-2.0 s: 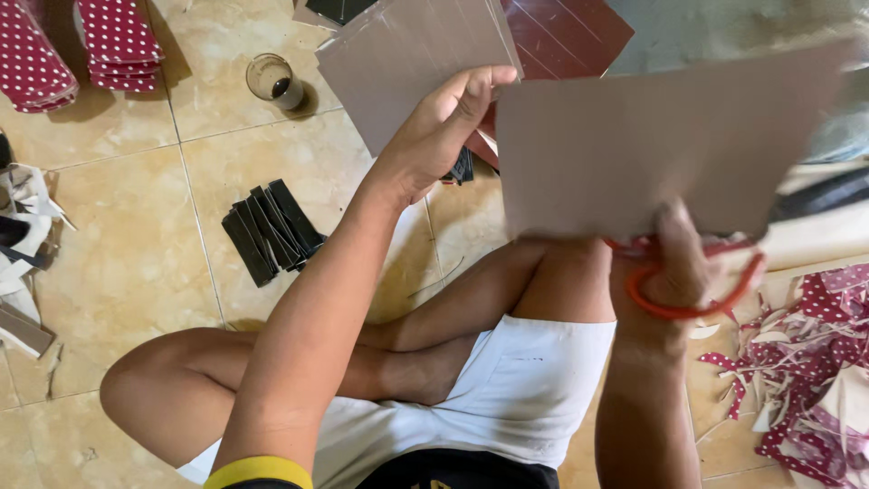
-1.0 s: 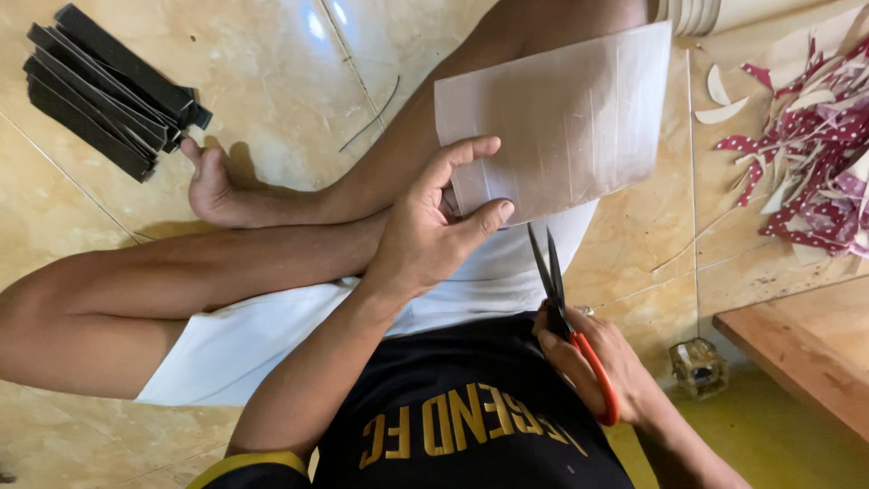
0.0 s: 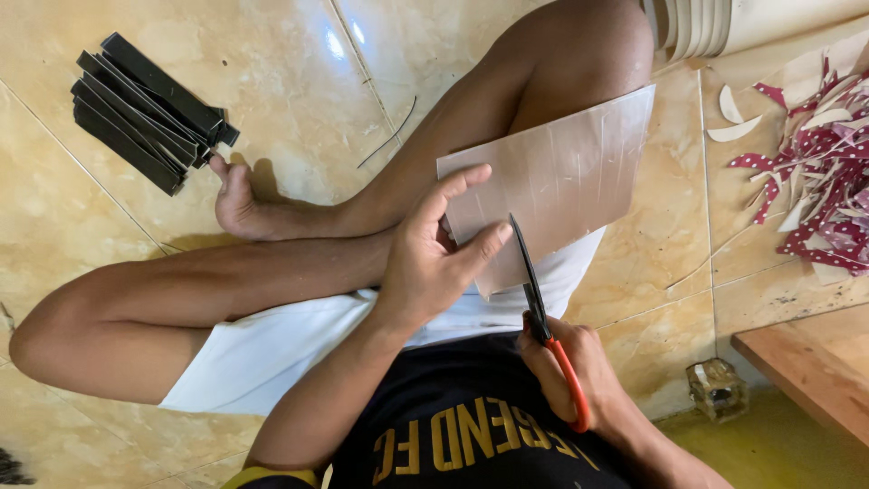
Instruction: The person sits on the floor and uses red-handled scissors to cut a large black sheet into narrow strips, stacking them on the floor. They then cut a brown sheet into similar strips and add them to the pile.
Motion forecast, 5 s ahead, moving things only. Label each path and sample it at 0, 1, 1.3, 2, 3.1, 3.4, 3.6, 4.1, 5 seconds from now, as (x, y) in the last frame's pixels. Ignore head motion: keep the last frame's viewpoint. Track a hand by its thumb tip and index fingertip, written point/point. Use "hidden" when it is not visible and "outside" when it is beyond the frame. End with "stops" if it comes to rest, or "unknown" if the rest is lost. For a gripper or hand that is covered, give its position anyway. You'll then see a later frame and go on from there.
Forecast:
red-handled scissors: (540, 326) (534, 283) (531, 274) (471, 253) (465, 209) (473, 207) (492, 213) (511, 226) (440, 229)
brown sheet: (546, 187) (537, 204) (558, 180) stops
narrow brown sheet piece: hidden hidden (432, 260) (70, 161) (97, 269) (157, 273) (192, 277) (286, 238) (74, 94)
left hand: (509, 234)/(493, 175) (495, 241)/(477, 184) (443, 226)/(400, 155) (342, 201)/(267, 126) (357, 196)/(271, 103) (386, 209)/(312, 108) (403, 215)/(337, 123) (415, 225)/(381, 138) (339, 181)/(268, 89)
right hand: (525, 336)/(532, 348) (518, 294)/(522, 315) (492, 302)/(486, 300) (435, 285)/(443, 252) (420, 245)/(439, 240) (422, 239)/(445, 227) (446, 232)/(468, 253) (480, 246)/(475, 247) (398, 255)/(408, 211)

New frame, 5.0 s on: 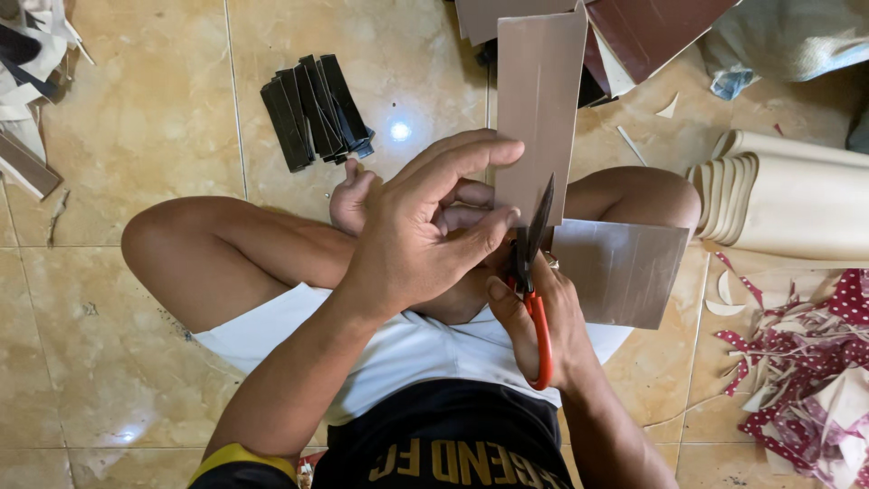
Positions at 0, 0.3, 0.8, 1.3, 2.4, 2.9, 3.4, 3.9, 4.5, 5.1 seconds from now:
red-handled scissors: (527, 278) (528, 275) (522, 285) (533, 262) (550, 274) (552, 291) (621, 389) (580, 397) (571, 397) (567, 385)
narrow brown sheet piece: (538, 120) (534, 119) (520, 135) (535, 181) (282, 102) (300, 117) (287, 118) stops
left hand: (509, 213)/(516, 144) (507, 221)/(510, 150) (515, 181)/(509, 103) (525, 207)/(524, 129) (296, 85)/(294, 74) (303, 98)/(268, 75) (567, 298)/(573, 270) (576, 309)/(578, 274) (575, 324)/(580, 289) (576, 327)/(582, 291)
right hand: (493, 284)/(499, 258) (489, 281)/(500, 273) (491, 284)/(495, 293) (502, 275)/(500, 278) (523, 284)/(523, 308) (529, 302)/(524, 319) (593, 390)/(590, 402) (560, 408)/(559, 402) (550, 397)/(554, 416) (548, 390)/(551, 404)

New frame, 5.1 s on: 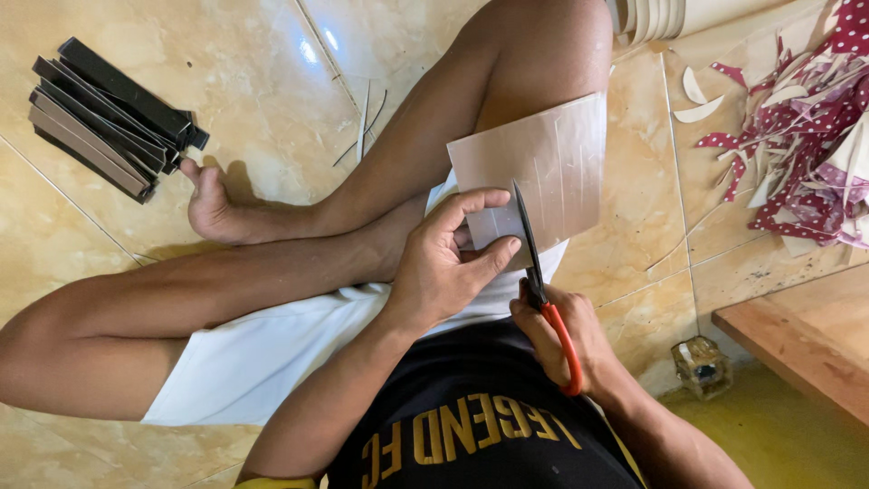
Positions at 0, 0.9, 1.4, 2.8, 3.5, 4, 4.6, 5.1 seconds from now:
red-handled scissors: (539, 292) (531, 272) (462, 277) (424, 215) (418, 213) (449, 224) (572, 165) (670, 178)
brown sheet: (532, 179) (534, 199) (540, 173) (540, 173) (540, 173) (540, 173) (540, 173) (550, 195)
narrow brown sheet piece: hidden hidden (331, 104) (311, 148) (305, 196) (197, 148) (91, 130) (99, 144)
left hand: (513, 243)/(506, 199) (497, 261)/(487, 206) (372, 216)/(327, 136) (336, 203)/(248, 103) (304, 198)/(231, 98) (180, 135)/(187, 105) (62, 103)/(1, 100) (496, 269)/(499, 225)
right hand: (519, 307)/(530, 317) (511, 288)/(518, 297) (439, 300)/(438, 264) (387, 251)/(393, 230) (384, 244)/(399, 245) (414, 246)/(428, 268) (538, 186)/(557, 187) (598, 213)/(600, 189)

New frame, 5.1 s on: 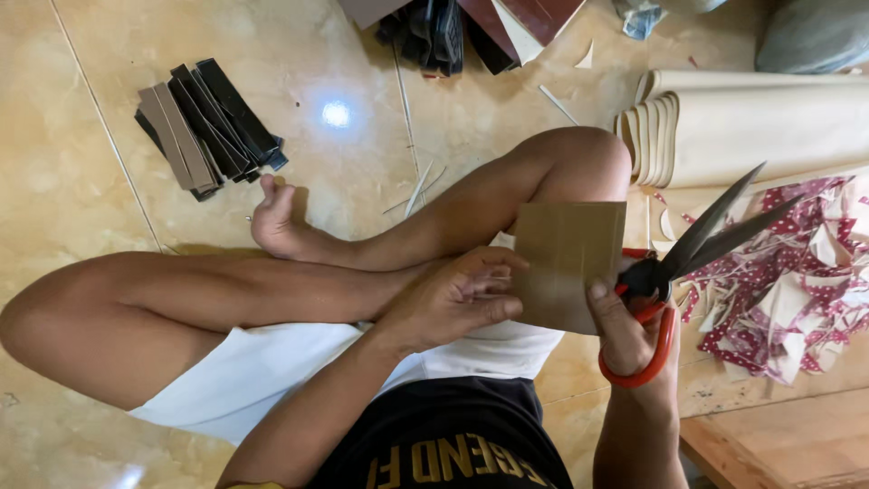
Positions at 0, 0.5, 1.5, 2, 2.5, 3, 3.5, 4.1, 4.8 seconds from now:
red-handled scissors: (659, 274) (483, 296) (515, 312) (558, 333) (550, 323) (508, 355) (488, 300) (486, 297) (484, 274)
brown sheet: (568, 266) (412, 83) (537, 187) (600, 272) (581, 281) (577, 262) stops
narrow brown sheet piece: hidden hidden hidden hidden hidden (514, 171) (474, 197) (474, 215) (452, 280)
left hand: (518, 314)/(526, 280) (417, 199)/(389, 100) (521, 235)/(525, 154) (574, 295)/(587, 232) (552, 292)/(556, 239) (475, 249)/(474, 185) (460, 257)/(460, 165) (462, 244)/(450, 156) (462, 231)/(448, 152)
right hand: (601, 289)/(602, 271) (452, 315)/(450, 286) (492, 313)/(499, 327) (532, 335)/(532, 343) (529, 332)/(529, 357) (496, 368)/(479, 376) (456, 318)/(463, 279) (457, 304)/(468, 316) (456, 290)/(457, 296)

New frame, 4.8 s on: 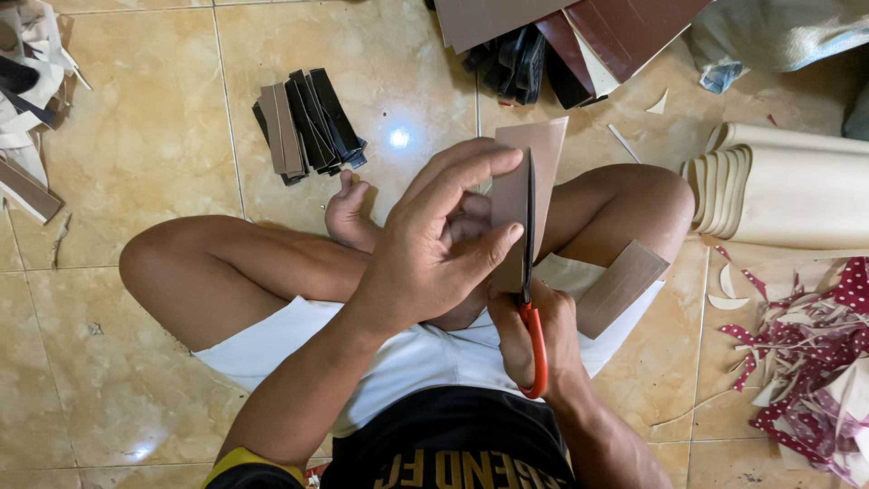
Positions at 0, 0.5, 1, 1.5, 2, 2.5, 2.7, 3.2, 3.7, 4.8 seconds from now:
red-handled scissors: (527, 285) (522, 281) (527, 292) (604, 305) (666, 287) (555, 310) (542, 309) (539, 310) (557, 287) (541, 311)
brown sheet: (621, 288) (621, 288) (621, 288) (621, 288) (608, 276) (518, 160) (518, 167) (511, 177) (539, 224) (509, 145)
narrow brown sheet piece: (524, 201) (500, 228) (335, 140) (283, 121) (287, 130) stops
left hand: (516, 228)/(514, 155) (509, 225)/(497, 149) (355, 127)/(357, 120) (281, 100)/(253, 86) (563, 313)/(575, 280) (530, 242)/(524, 174) (530, 241)/(520, 167) (527, 244)/(518, 166) (554, 254)/(552, 179) (499, 235)/(504, 144)
right hand: (498, 296)/(499, 303) (488, 290)/(496, 299) (500, 306)/(500, 331) (580, 304)/(576, 323) (620, 289)/(630, 289) (527, 318)/(526, 308) (505, 321)/(513, 301) (510, 314)/(517, 332) (511, 291)/(526, 268) (518, 325)/(515, 306)

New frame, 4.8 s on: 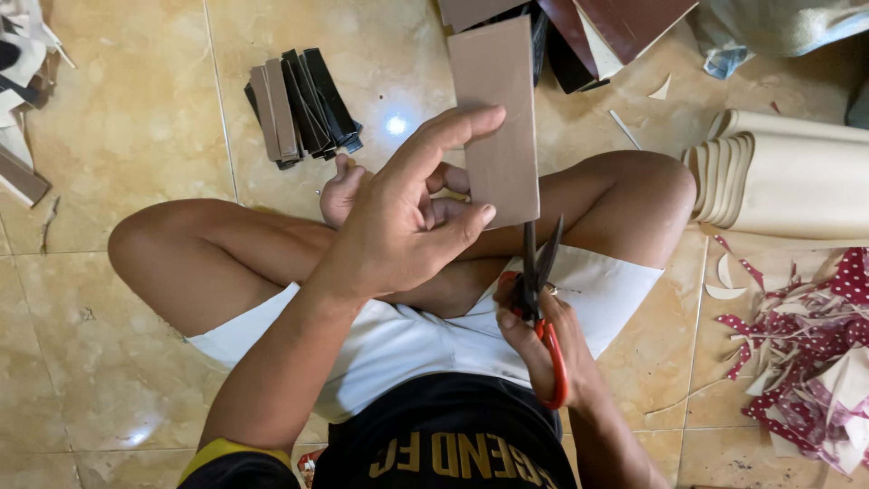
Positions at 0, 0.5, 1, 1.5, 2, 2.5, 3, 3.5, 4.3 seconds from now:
red-handled scissors: (531, 296) (517, 281) (517, 289) (523, 270) (519, 264) (513, 266) (520, 280) (539, 298) (580, 402)
brown sheet: (497, 122) (514, 131) (512, 150) (522, 182) (495, 208) (289, 98) (266, 104) stops
brown sheet: (482, 8) (482, 8) (482, 8) (482, 8) (482, 8) (482, 8) (482, 8) outside (627, 233)
left hand: (488, 217)/(493, 122) (493, 227)/(514, 127) (506, 195)/(505, 93) (510, 205)/(513, 114) (503, 218)/(495, 118) (298, 90)/(300, 81) (373, 27)/outside outside (559, 281)/(558, 238)
right hand: (507, 310)/(506, 292) (481, 292)/(495, 280) (485, 290)/(490, 299) (490, 275)/(490, 285) (482, 272)/(488, 286) (489, 274)/(487, 300) (494, 282)/(494, 312) (516, 295)/(514, 318) (559, 411)/(557, 420)

